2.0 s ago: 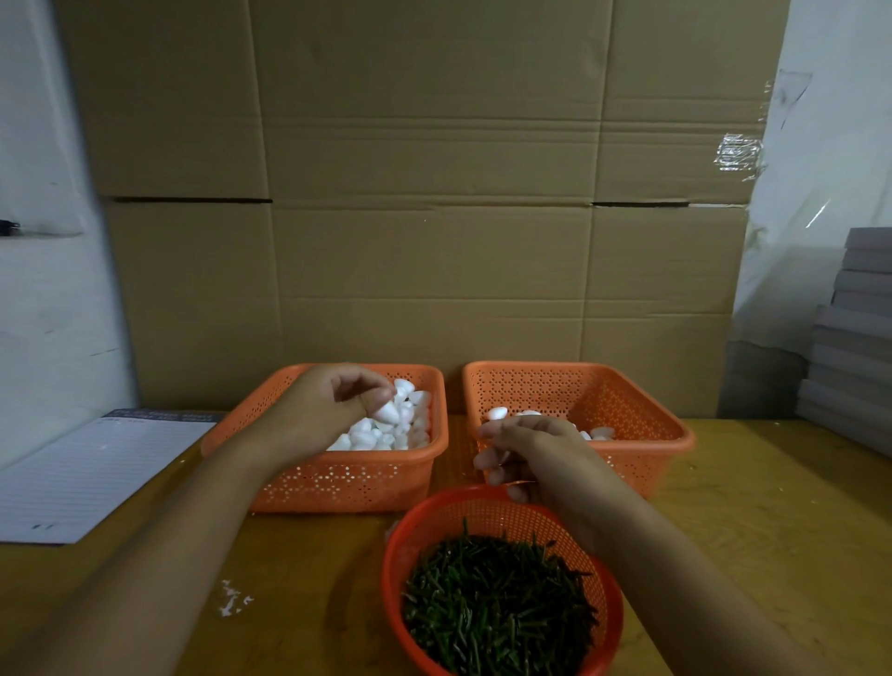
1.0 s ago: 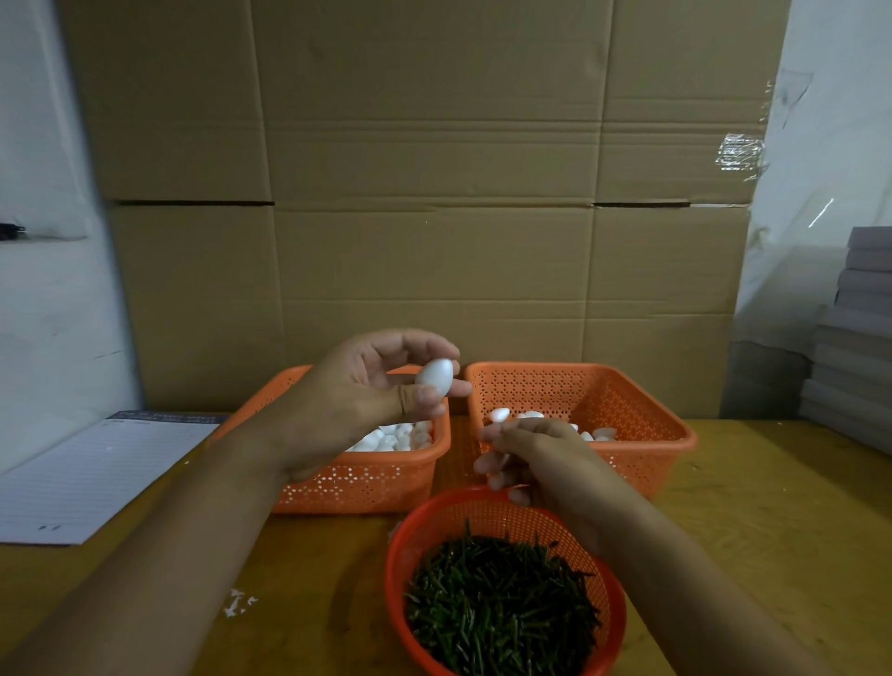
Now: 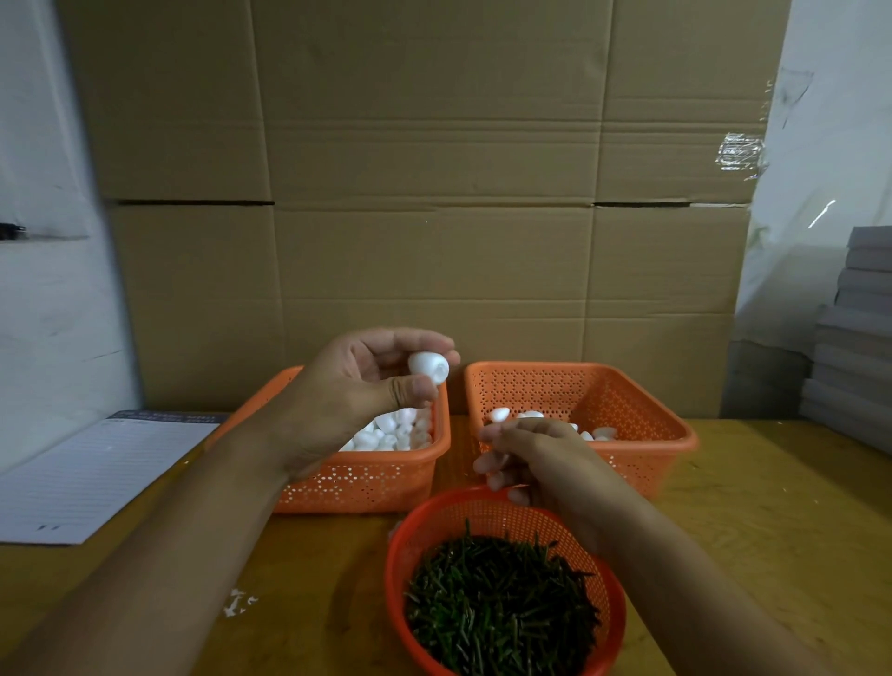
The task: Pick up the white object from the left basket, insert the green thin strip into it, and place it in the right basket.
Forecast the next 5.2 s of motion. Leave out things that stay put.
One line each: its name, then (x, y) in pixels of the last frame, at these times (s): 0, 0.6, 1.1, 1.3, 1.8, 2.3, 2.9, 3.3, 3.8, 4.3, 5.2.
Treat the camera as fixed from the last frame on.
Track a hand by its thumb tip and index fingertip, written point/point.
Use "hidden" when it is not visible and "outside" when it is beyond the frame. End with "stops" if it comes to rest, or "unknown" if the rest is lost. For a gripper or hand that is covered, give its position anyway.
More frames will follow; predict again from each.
white foam bud: (428, 368) (431, 362) (430, 371) (433, 373) (425, 363) (432, 369) (427, 369) (431, 370) (436, 380) (435, 382) (441, 402)
thin green stem: hidden hidden hidden hidden hidden hidden hidden (483, 412) (479, 417) (473, 385) (466, 406)
left hand: (440, 384)/(458, 346) (442, 362)/(455, 351) (451, 395)/(448, 360) (447, 402)/(444, 359) (446, 382)/(455, 341) (447, 387)/(457, 346) (437, 395)/(456, 352) (441, 394)/(460, 354) (447, 402)/(454, 368) (454, 409)/(450, 369) (466, 434)/(458, 392)
right hand: (495, 439)/(474, 434) (494, 439)/(473, 437) (493, 440)/(475, 437) (493, 440)/(475, 437) (457, 524)/(451, 522) (468, 562)/(443, 571) (464, 518)/(448, 537) (474, 413)/(467, 419) (475, 402)/(468, 410) (481, 391)/(477, 389) (471, 406)/(466, 409)

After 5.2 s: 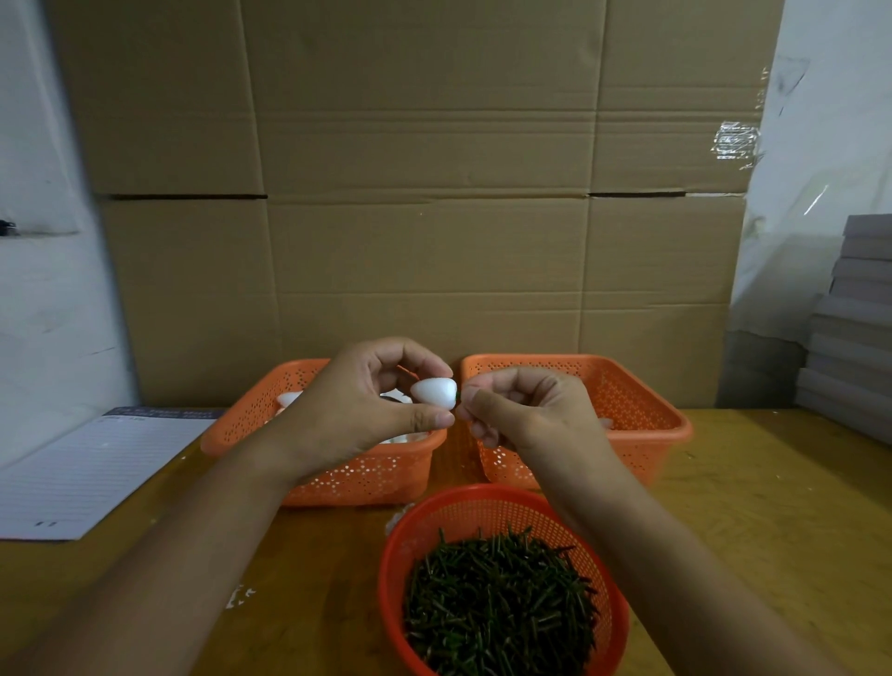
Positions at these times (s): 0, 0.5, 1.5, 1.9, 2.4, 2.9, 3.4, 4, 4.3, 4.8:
white foam bud: (435, 393) (434, 395) (455, 374) stops
left hand: (460, 425)/(452, 383) (457, 426)/(453, 384) (455, 397)/(453, 352) (456, 375)/(449, 344) (450, 374)/(449, 344) (452, 374)/(452, 352) (456, 379)/(457, 354) (464, 384)/(466, 356) (463, 391)/(469, 357) (461, 382)/(462, 358)
right hand: (466, 397)/(461, 400) (461, 403)/(456, 403) (448, 398)/(443, 423) (456, 402)/(447, 415) (457, 394)/(441, 412) (455, 398)/(443, 415) stops

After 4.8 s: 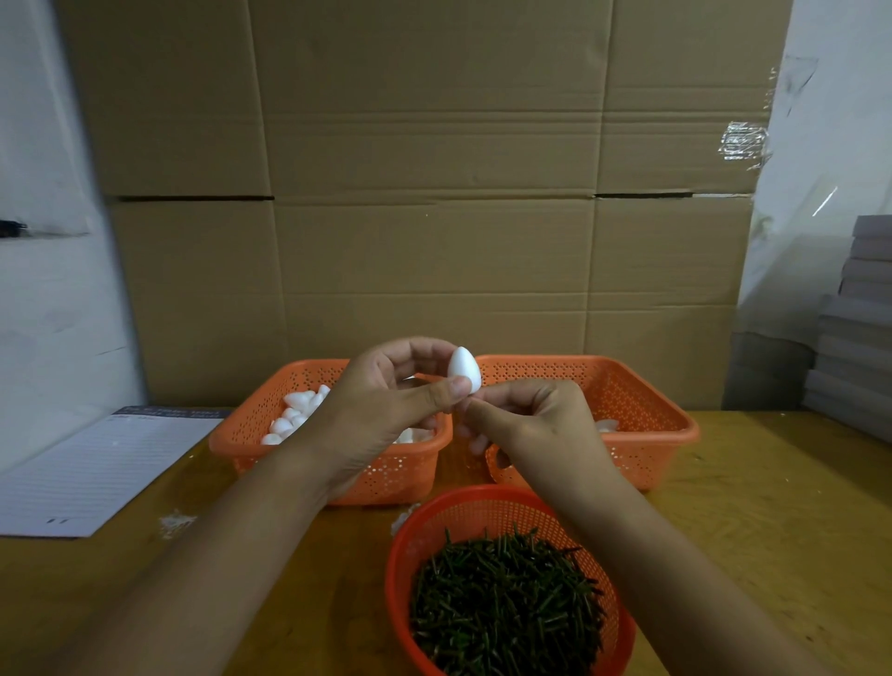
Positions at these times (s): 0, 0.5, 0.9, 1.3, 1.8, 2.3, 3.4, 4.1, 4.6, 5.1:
white foam bud: (464, 369) (466, 371) (463, 364) (462, 363) (535, 369) hidden hidden hidden hidden hidden
left hand: (468, 382)/(469, 359) (470, 384)/(471, 359) (461, 375)/(468, 353) (460, 377)/(462, 355) (391, 351)/(403, 343) (345, 386)/(335, 400) (391, 418)/(385, 408) (390, 418)/(382, 388) (391, 419)/(384, 391) (391, 423)/(377, 400)
right hand: (462, 401)/(456, 417) (465, 402)/(456, 418) (468, 394)/(456, 409) (469, 390)/(453, 409) (531, 389)/(518, 393) (562, 417)/(553, 416) (489, 429)/(473, 428) (495, 431)/(475, 426) stops

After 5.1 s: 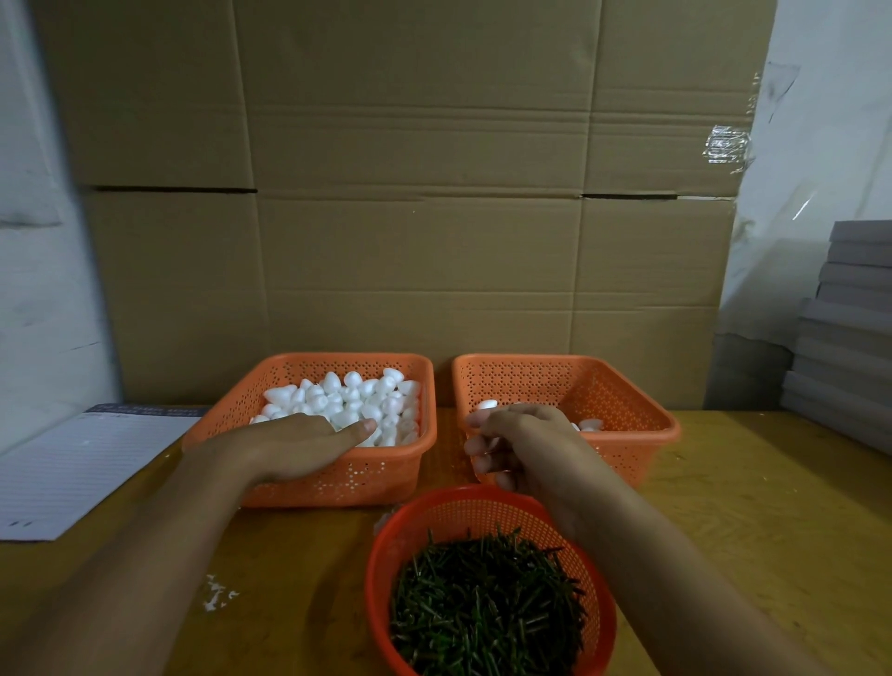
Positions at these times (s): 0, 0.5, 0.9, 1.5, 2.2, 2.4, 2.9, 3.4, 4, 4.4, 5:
white foam bud: hidden hidden hidden hidden (393, 370) (400, 375) (402, 373) (396, 337) (396, 341) stops
left hand: (374, 422)/(360, 398) (373, 423)/(357, 408) (372, 418)/(368, 413) (360, 425)/(331, 447) (401, 400)/(410, 349) (407, 404)/(418, 355) (416, 404)/(414, 360) (402, 339)/(414, 328) (382, 306)/(405, 349) (387, 305)/(404, 342) (393, 304)/(408, 339)
right hand: (483, 429)/(463, 421) (483, 428)/(463, 421) (483, 428)/(463, 421) (483, 428)/(465, 421) (483, 427)/(464, 420) (482, 427)/(464, 419) (482, 428)/(464, 420) (484, 428)/(464, 419) (482, 424)/(464, 419) (438, 518)/(429, 517) (451, 581)/(439, 576)

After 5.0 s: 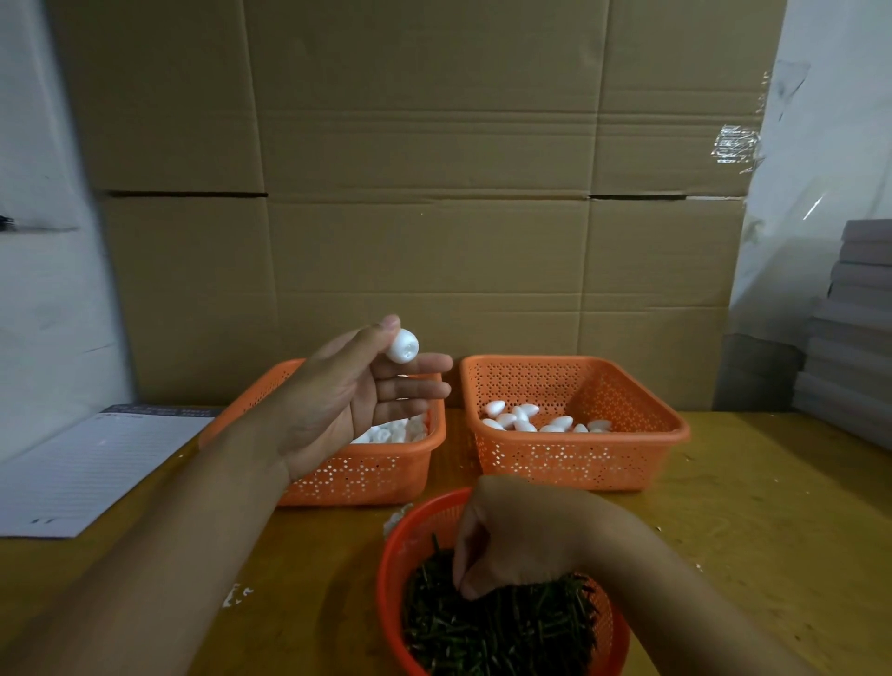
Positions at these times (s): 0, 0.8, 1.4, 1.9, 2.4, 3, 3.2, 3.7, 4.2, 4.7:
white foam bud: (401, 346) (411, 351) (409, 346) (411, 347) (431, 360) (441, 375) (442, 378) (440, 376) (453, 372) (453, 364)
thin green stem: hidden hidden (447, 521) (443, 428) (469, 372) (469, 377) (467, 378) hidden hidden hidden
left hand: (403, 307)/(418, 342) (417, 335)/(419, 337) (404, 323)/(421, 336) (410, 316)/(429, 338) (424, 364)/(429, 345) (443, 385)/(440, 362) (446, 386)/(443, 366) (454, 384)/(446, 354) (460, 377)/(455, 350) (448, 373)/(450, 340)
right hand: (461, 580)/(449, 575) (474, 542)/(451, 557) (442, 529)/(445, 536) (455, 424)/(443, 422) (484, 377)/(477, 377) (480, 377)/(473, 383) (476, 379)/(469, 386) (467, 388)/(457, 398) (450, 404)/(442, 416) (455, 397)/(439, 414)

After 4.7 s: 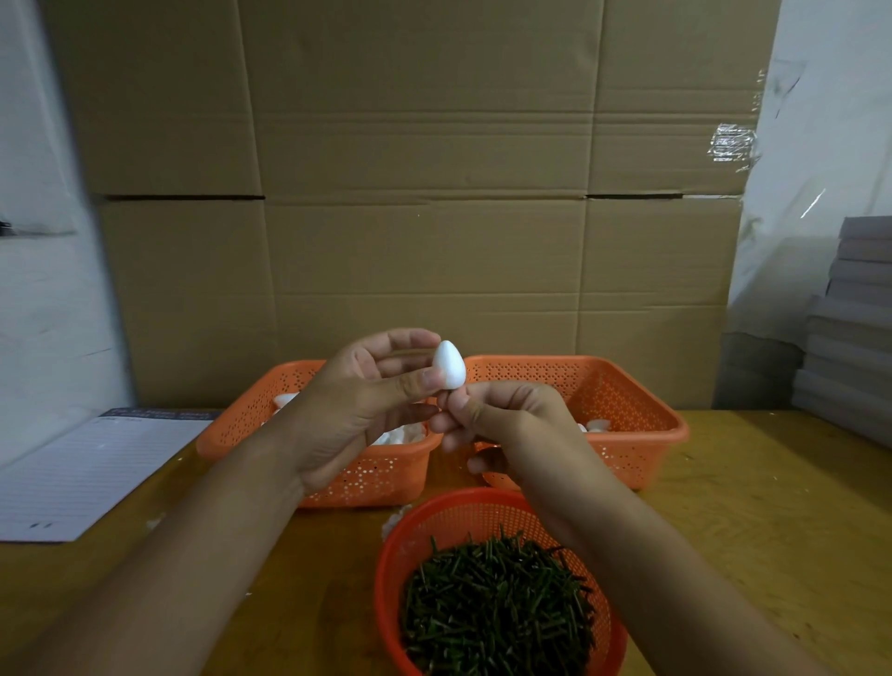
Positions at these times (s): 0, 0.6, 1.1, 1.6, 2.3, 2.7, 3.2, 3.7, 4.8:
white foam bud: (449, 365) (447, 371) (451, 366) (454, 368) (451, 373) (455, 369) (450, 369) (447, 374) (486, 365)
left hand: (443, 374)/(446, 341) (452, 378)/(451, 348) (451, 374)/(452, 345) (455, 384)/(452, 352) (440, 367)/(453, 358) (446, 372)/(460, 361) (435, 358)/(458, 348) (437, 366)/(447, 354) (423, 350)/(438, 340)
right hand: (451, 398)/(435, 415) (452, 400)/(448, 410) (450, 398)/(448, 408) (453, 394)/(450, 412) (447, 398)/(439, 426) (454, 396)/(443, 412) (447, 397)/(437, 423) (449, 401)/(441, 421) (487, 390)/(476, 405)

